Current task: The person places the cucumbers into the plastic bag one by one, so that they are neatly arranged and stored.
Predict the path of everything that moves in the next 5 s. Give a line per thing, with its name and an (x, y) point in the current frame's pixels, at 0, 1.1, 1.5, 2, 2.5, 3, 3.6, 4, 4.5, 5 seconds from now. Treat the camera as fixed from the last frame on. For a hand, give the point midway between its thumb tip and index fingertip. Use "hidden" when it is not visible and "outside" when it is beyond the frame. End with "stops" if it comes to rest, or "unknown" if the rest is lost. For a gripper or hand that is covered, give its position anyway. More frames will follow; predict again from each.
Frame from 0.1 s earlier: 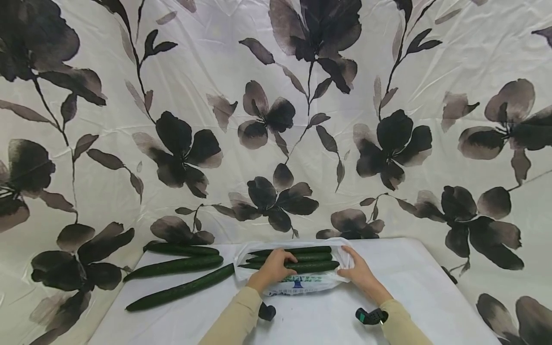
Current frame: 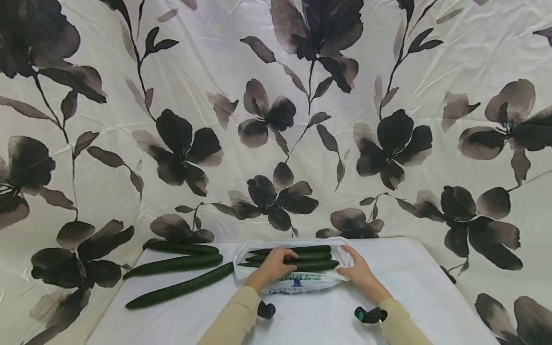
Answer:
long curved green cucumber: (183, 288) (183, 288) (183, 288) (182, 287) (182, 287) (176, 288) (177, 285) (182, 282) (192, 277) (199, 274)
left hand: (289, 261) (210, 271) (193, 273) (189, 277) (185, 282) (177, 284) (175, 282) (179, 279) (188, 275) (194, 273)

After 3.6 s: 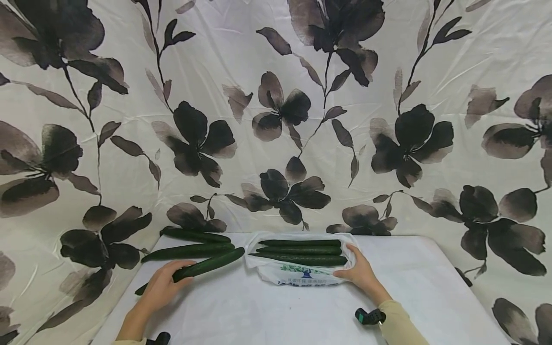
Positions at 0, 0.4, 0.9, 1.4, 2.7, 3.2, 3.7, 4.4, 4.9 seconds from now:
long curved green cucumber: (191, 271) (195, 269) (204, 264) (212, 263) (237, 256) (244, 253) (250, 251) (257, 250) (263, 249)
left hand: (189, 269) (192, 266) (201, 263) (207, 261) (231, 256) (237, 254) (243, 251) (250, 250) (256, 248)

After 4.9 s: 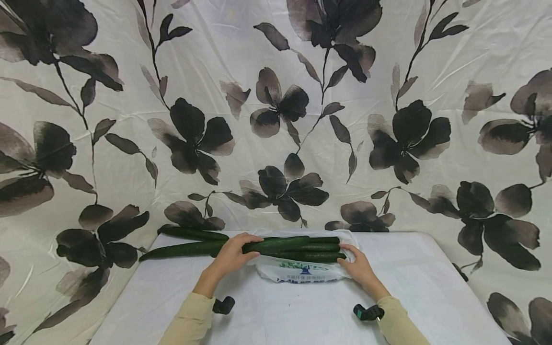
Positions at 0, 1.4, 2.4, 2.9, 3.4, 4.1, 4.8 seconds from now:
long curved green cucumber: (261, 246) (282, 245) (300, 247) (301, 245) (300, 243) (300, 238) (300, 239)
left hand: (254, 246) (274, 243) (297, 244) (298, 242) (297, 239) stops

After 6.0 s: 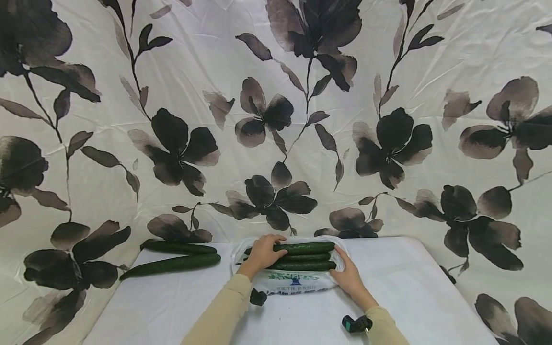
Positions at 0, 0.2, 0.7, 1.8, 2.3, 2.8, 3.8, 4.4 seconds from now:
left hand: (279, 244) (276, 242) (269, 237) (222, 248) (209, 253) (203, 253) (186, 253) (178, 254)

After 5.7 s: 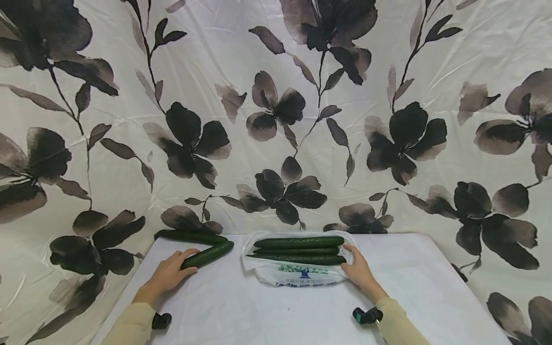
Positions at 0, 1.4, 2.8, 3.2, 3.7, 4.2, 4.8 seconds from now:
thick tapered green cucumber: (188, 264) (196, 262) (206, 256) (214, 254) (227, 252) (241, 249) (252, 250)
left hand: (193, 258) (199, 256) (209, 252) (217, 251) (229, 250) (240, 248) (251, 249)

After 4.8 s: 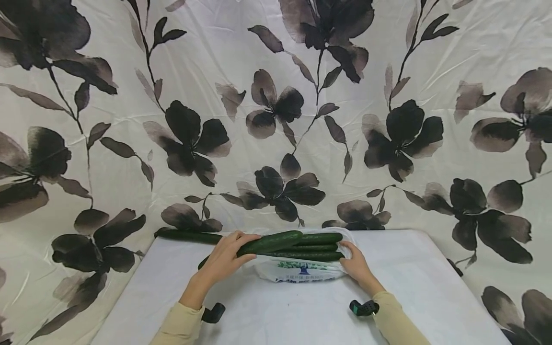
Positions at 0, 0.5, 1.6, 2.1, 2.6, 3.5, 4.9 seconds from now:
thick tapered green cucumber: (252, 247) (261, 248) (284, 244) (291, 243) (296, 243) (299, 243) (299, 247)
left hand: (251, 246) (261, 246) (281, 241) (289, 241) (294, 241) (297, 244) (298, 247)

